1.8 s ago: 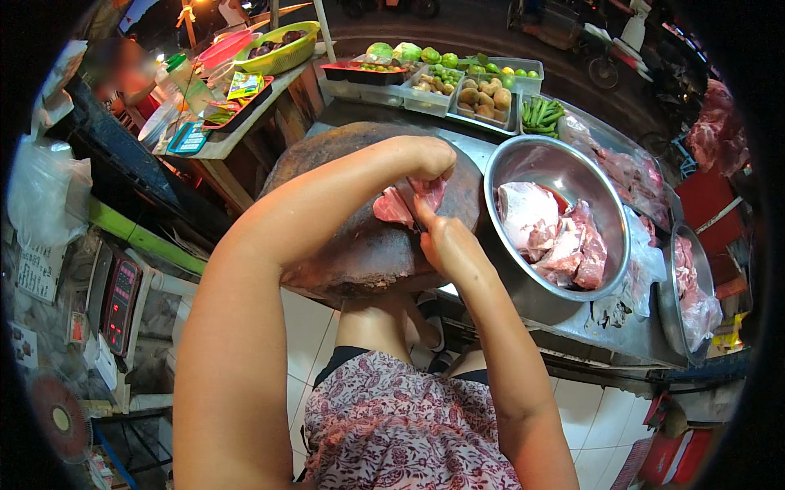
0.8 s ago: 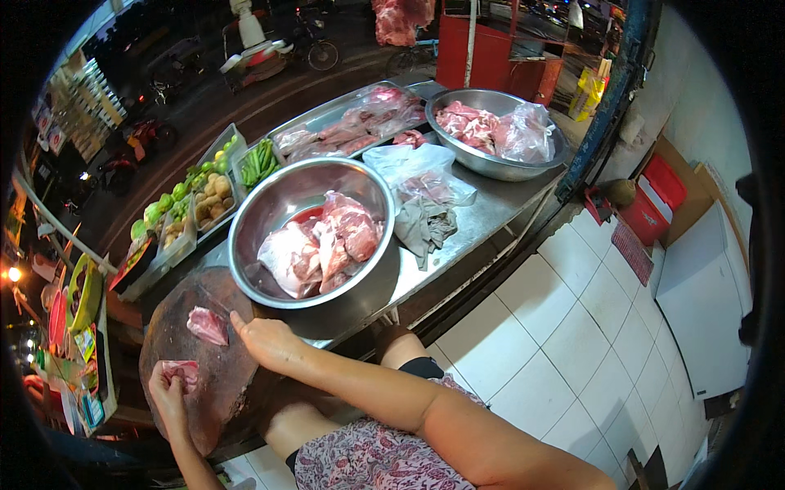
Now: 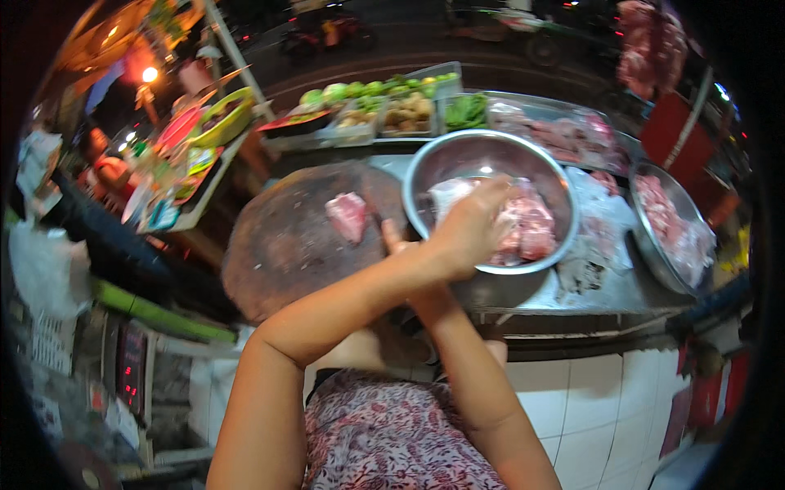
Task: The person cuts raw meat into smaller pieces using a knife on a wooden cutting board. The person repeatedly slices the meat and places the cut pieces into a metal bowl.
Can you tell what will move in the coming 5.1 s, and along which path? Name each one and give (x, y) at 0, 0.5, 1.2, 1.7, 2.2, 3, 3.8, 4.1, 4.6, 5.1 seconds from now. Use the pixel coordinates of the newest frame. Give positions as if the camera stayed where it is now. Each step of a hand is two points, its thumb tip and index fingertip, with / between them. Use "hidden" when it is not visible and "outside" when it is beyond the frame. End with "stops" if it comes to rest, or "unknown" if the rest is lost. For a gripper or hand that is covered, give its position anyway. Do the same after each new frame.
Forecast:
large kitchen knife: (379, 214) (380, 212) (375, 213) (379, 209) (382, 205) (366, 232) (372, 237) (372, 237) (360, 212) (357, 210)
thick chunk of raw pork: (347, 216) (358, 212) (333, 236) (344, 244) (353, 245) (344, 234) (362, 236) stops
left hand: (502, 223)/(510, 188) (362, 219)/(353, 199) (322, 249)/(328, 224) (346, 235)/(344, 220) (355, 233)/(347, 206) (344, 221)/(329, 202) (364, 233)/(338, 207) stops
right hand: (384, 238)/(394, 225) (400, 257)/(398, 222) (400, 254)/(395, 224) (400, 255)/(393, 223) (399, 261)/(399, 222) (374, 310)/(386, 259) (386, 306)/(389, 260) (387, 304)/(392, 261) (378, 277)/(380, 235) (376, 269)/(375, 230)

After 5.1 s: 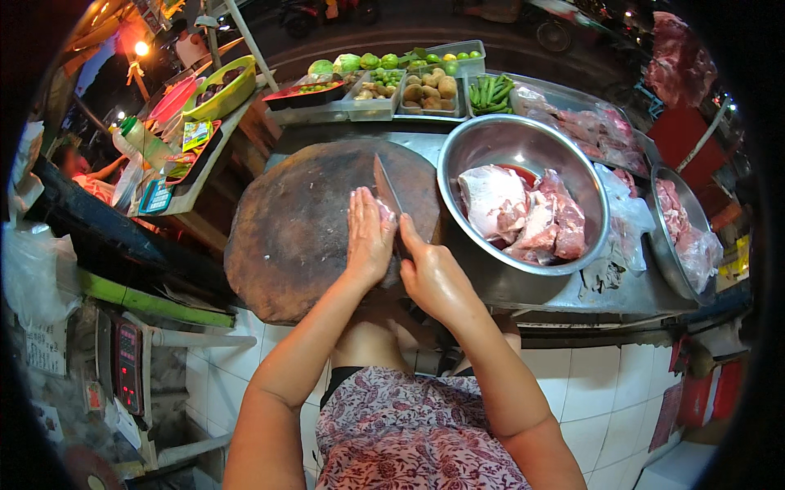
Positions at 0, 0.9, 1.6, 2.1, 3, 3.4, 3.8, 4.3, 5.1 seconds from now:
large kitchen knife: (389, 196) (398, 225) (394, 219) (397, 227) (372, 201) (374, 230) (369, 223) (351, 197) (416, 202)
thick chunk of raw pork: (385, 217) (381, 230) (379, 236) (379, 230) (373, 218) (370, 205) (361, 202) (350, 199) (307, 223)
left hand: (391, 217)/(364, 190) (385, 222)/(377, 206) (384, 225)/(375, 209) (384, 227)/(377, 208) (369, 213)/(366, 200) (369, 206)/(368, 197) (345, 209)/(346, 190) (340, 207)/(339, 194) (346, 203)/(340, 190)
right hand: (410, 264)/(409, 219) (427, 282)/(417, 236) (420, 277)/(412, 234) (423, 284)/(414, 241) (401, 252)/(390, 216) (394, 252)/(387, 234) (382, 250)/(377, 227) (373, 239)/(365, 213) (427, 260)/(429, 220)

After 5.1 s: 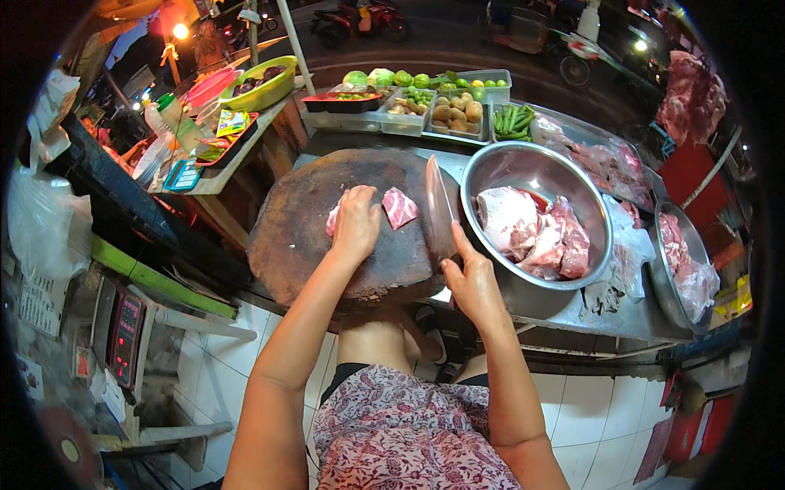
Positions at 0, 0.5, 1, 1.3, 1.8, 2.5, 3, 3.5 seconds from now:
large kitchen knife: (440, 211) (437, 210) (437, 213) (445, 218) (428, 224) (425, 239) (422, 245) (405, 252)
small marbled piece of raw pork: (399, 207) (395, 213) (405, 206) (413, 245) (415, 243) (412, 249) (411, 247) (395, 224)
left hand: (373, 207)/(369, 194) (386, 210)/(382, 202) (400, 219)/(396, 214) (387, 244)/(386, 237) (419, 235)/(386, 206) (417, 243)/(391, 206) (416, 244)/(392, 206) (399, 238)/(384, 201)
right hand: (445, 265)/(450, 229) (440, 271)/(451, 227) (443, 266)/(454, 224) (453, 265)/(460, 232) (435, 266)/(442, 233) (435, 281)/(437, 249) (432, 289)/(434, 257) (417, 288)/(420, 251)

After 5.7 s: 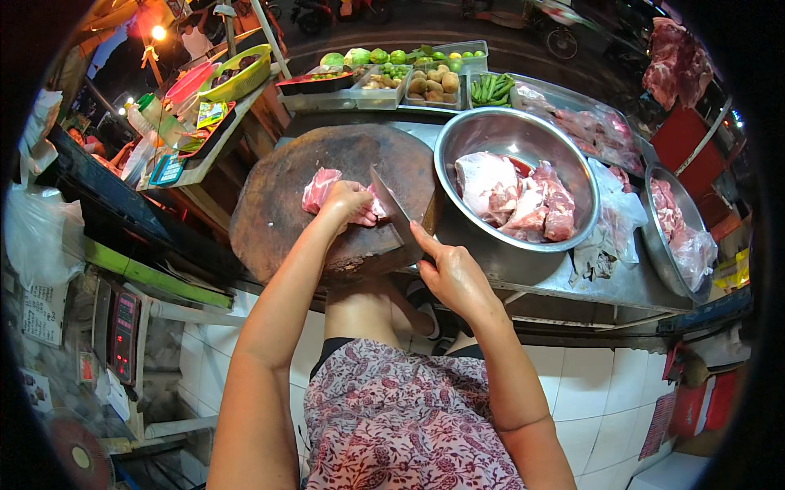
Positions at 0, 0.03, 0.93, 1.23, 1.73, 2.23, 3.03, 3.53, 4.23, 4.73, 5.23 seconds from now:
large kitchen knife: (394, 211) (393, 211) (383, 190) (394, 204) (383, 194) (397, 168) (403, 170) (406, 172) (404, 167) (403, 166) (398, 161)
thick chunk of raw pork: (319, 190) (319, 190) (319, 190) (319, 190) (319, 190) (319, 190) (319, 190) (319, 190) (327, 191) (368, 197) (378, 195)
small marbled piece of raw pork: (372, 208) (372, 208) (379, 202) (376, 205) (378, 202) (372, 197) (707, 178) hidden hidden hidden hidden
left hand: (371, 196)/(370, 198) (371, 194)/(371, 198) (380, 193)/(376, 196) (377, 194)/(373, 197) (372, 199)/(373, 199) (363, 203)/(364, 202) (678, 121)/(665, 134) (457, 120)/(439, 127) (337, 171)/(336, 151) (356, 198)/(355, 178) (375, 205)/(374, 183)
right hand: (427, 263)/(418, 224) (427, 262)/(418, 222) (414, 229)/(400, 193) (423, 242)/(410, 207) (413, 240)/(405, 204) (417, 213)/(414, 179) (406, 220)/(405, 208) (410, 220)/(415, 190) (414, 196)/(420, 178) (419, 206)/(419, 171) (414, 208)/(414, 172)

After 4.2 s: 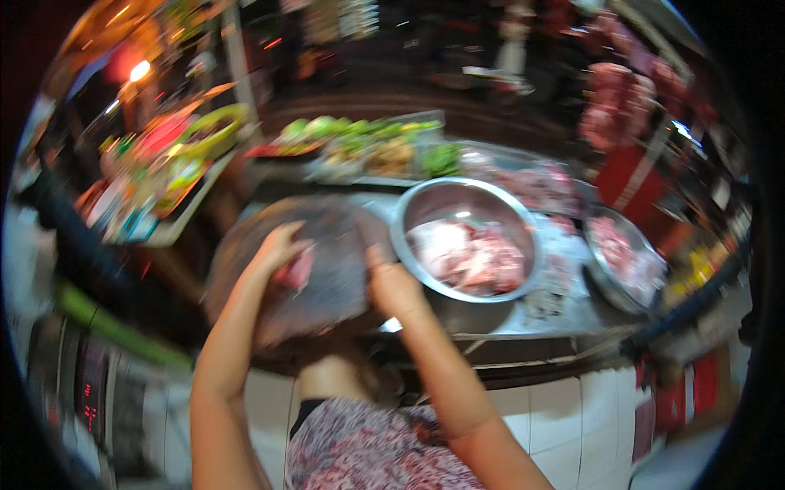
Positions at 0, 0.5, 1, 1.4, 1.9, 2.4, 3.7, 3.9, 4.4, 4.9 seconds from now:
large kitchen knife: (365, 243) (365, 242) (360, 237) (355, 238) (363, 252) (367, 244) (350, 236) (351, 237) (348, 241) (367, 246)
thick chunk of raw pork: (296, 266) (335, 271) (344, 270) (340, 257) (343, 255) (340, 254) (336, 252) (336, 252) (333, 252) (346, 274)
left hand: (303, 246)/(300, 226) (321, 272)/(319, 253) (339, 279)/(338, 258) (343, 262)/(325, 246) (349, 253)/(339, 238) (348, 247)/(342, 229) (340, 246)/(328, 227) (338, 249)/(325, 229) (335, 251)/(326, 231) (323, 254)/(316, 249)
right hand: (376, 269)/(380, 252) (381, 278)/(379, 246) (376, 280)/(375, 247) (368, 280)/(367, 248) (372, 285)/(373, 256) (380, 282)/(379, 247) (368, 278)/(366, 245) (367, 281)/(366, 245) (366, 286)/(365, 248) (383, 283)/(383, 251)

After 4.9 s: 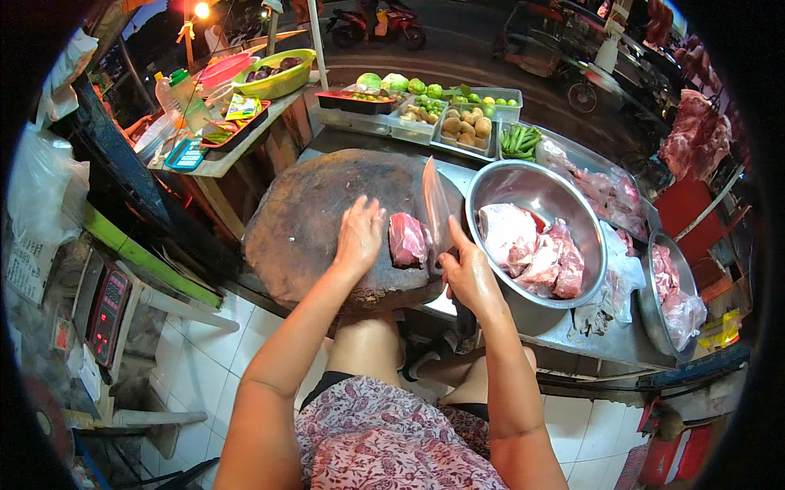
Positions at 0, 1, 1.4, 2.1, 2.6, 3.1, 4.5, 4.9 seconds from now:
large kitchen knife: (437, 214) (417, 226) (414, 220) (404, 208) (403, 212) (410, 218) (433, 218) (413, 216)
right hand: (446, 258)/(452, 224) (425, 276)/(431, 236) (432, 266)/(431, 228) (407, 238)/(413, 229) (410, 246)/(409, 231) (427, 258)/(415, 230) (445, 265)/(448, 228) (433, 277)/(427, 243)

